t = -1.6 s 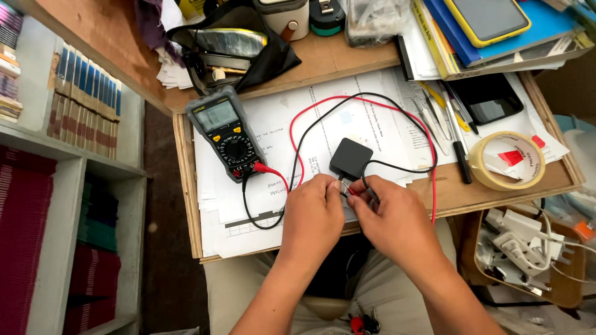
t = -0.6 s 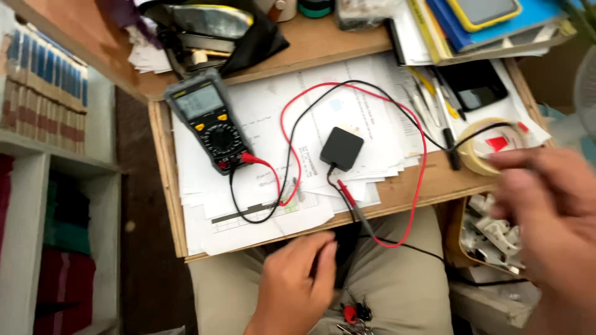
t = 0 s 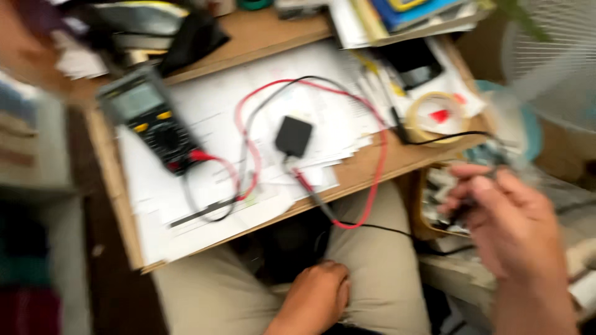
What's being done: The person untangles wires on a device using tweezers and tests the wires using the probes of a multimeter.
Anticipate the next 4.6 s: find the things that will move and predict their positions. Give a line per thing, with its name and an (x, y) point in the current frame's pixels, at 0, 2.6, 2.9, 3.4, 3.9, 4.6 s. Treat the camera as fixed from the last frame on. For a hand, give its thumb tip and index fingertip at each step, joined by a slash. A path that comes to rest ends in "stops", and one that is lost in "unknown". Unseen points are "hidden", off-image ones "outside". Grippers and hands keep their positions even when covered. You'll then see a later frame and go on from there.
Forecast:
black multimeter probe: (470, 200) (402, 276) (378, 291) (358, 254) (314, 271) (302, 252)
black cable with barrel plug: (391, 231) (316, 257) (235, 259) (244, 275) (250, 289) (248, 265)
thin bare wire: hidden hidden hidden hidden (261, 240) (252, 224)
left hand: (345, 287)/(338, 291) (312, 318)/(323, 316) (210, 261)/(230, 239) (257, 278)/(248, 267) (275, 283)/(276, 283) (245, 267)/(256, 250)
right hand: (476, 185)/(460, 177) (371, 306)/(353, 281) (351, 314)/(336, 308) (339, 231)/(321, 237) (281, 276)/(264, 267) (272, 250)/(267, 252)

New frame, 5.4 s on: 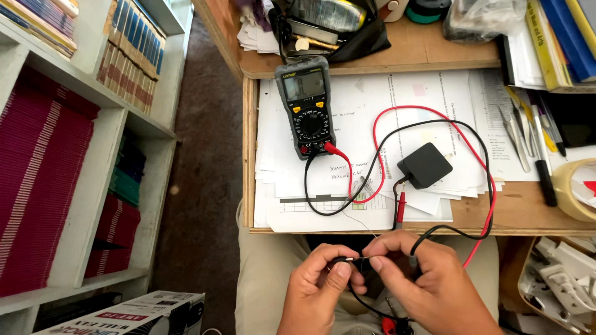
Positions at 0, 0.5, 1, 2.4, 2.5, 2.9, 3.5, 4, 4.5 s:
black multimeter probe: (408, 273) (402, 274) (418, 280) (422, 262) (421, 262) (421, 262) (421, 261) (420, 253) (413, 238)
black cable with barrel plug: (343, 262) (349, 265) (343, 271) (355, 272) (355, 273) (357, 272) (360, 280) (364, 281) (360, 277)
thin bare wire: (361, 224) (359, 227) (354, 238) (358, 231) (358, 231) (356, 231) (354, 231) (345, 225) hidden
left hand: (348, 263)/(358, 258) (355, 267)/(361, 255) (341, 263)/(349, 259) (353, 265)/(363, 260) (354, 265)/(361, 259) (359, 267)/(366, 256) (365, 253)/(369, 267) (365, 256)/(368, 252) (360, 252)/(359, 245)
right hand: (377, 260)/(370, 257) (370, 261)/(363, 264) (475, 252)/(407, 226) (401, 265)/(401, 255) (400, 264)/(400, 254) (400, 263)/(399, 253) (398, 265)/(393, 248) (397, 259)/(396, 240) (389, 248)/(388, 227)

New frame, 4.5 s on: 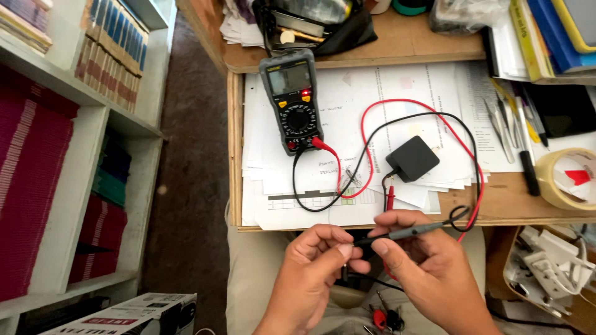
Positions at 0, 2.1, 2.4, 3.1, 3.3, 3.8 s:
black multimeter probe: (402, 234) (371, 220) (372, 216) (390, 221) stops
black cable with barrel plug: (350, 274) (333, 268) stops
left hand: (350, 249)/(349, 242) (327, 240)/(326, 232) (326, 239)/(326, 231) (336, 240)/(337, 233) stops
right hand: (379, 244)/(377, 223) (549, 260)/(517, 232) unknown

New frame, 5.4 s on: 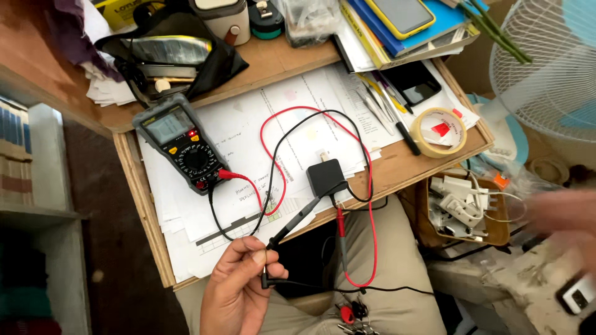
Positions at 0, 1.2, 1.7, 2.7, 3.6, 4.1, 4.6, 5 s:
black cable with barrel plug: (272, 281) (267, 280) (260, 275) (260, 276) (259, 278) (264, 276) stops
right hand: (525, 247)/(496, 219) (551, 228)/(536, 224) (556, 238)/(549, 245) (409, 223)/(412, 206) (460, 227)/(456, 221) (517, 251)/(513, 242) (533, 198)/(525, 194) (430, 263)/(428, 250)

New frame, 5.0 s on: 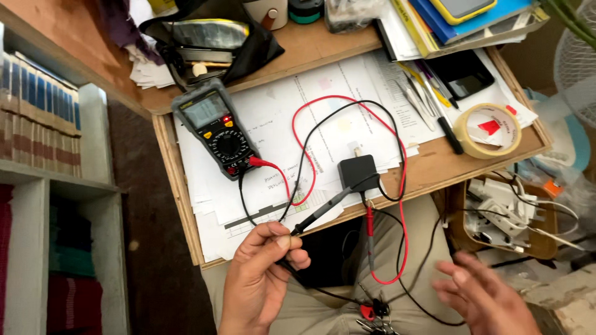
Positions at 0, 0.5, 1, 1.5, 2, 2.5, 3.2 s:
black multimeter probe: (322, 210) (345, 213) (337, 210) (328, 205) (329, 203) (339, 205) (339, 208)
black cable with barrel plug: (287, 266) (296, 275) (298, 276) (301, 262) (302, 259) (308, 255) (307, 261)
left hand: (285, 241)/(285, 234) (300, 245)/(298, 239) (297, 241)/(295, 233) (293, 239)/(291, 230) (294, 236)/(292, 227) (299, 237)/(298, 230) (299, 237)/(298, 230)
right hand: (461, 273)/(459, 258) (330, 300)/(327, 264) (332, 285)/(331, 277) (341, 262)/(341, 259) (334, 285)/(331, 274) (348, 243)/(346, 229) (334, 279)/(329, 270)

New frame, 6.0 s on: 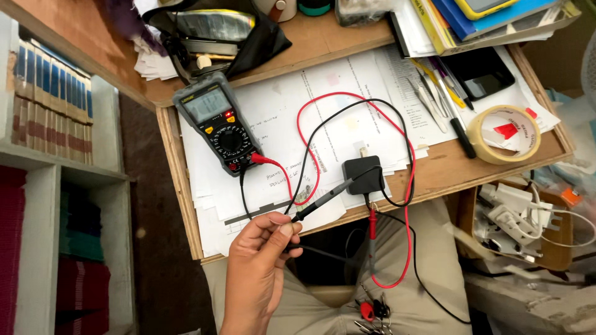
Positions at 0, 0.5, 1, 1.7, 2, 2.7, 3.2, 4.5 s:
black multimeter probe: (322, 200) (331, 198) (338, 198) (391, 221) (384, 287) (433, 295) (396, 308) (391, 227)
red multimeter probe: (372, 237) (372, 237) (372, 237) (372, 237) (372, 237) (372, 237) (372, 237) (395, 247)
black power adapter: (363, 175) (363, 175) (363, 175) (363, 175) (363, 175) (363, 175) (363, 175) (378, 176)
black cable with barrel plug: (298, 247) (307, 246) (312, 247) (305, 248) (331, 261) (387, 250) (370, 253) (376, 274)
left hand: (289, 227)/(288, 221) (295, 226)/(295, 221) (301, 228)/(302, 221) (289, 233)/(297, 219) (317, 244)/(321, 227) (251, 265)/(254, 250) (366, 257)/(362, 246) (377, 200)/(377, 219)

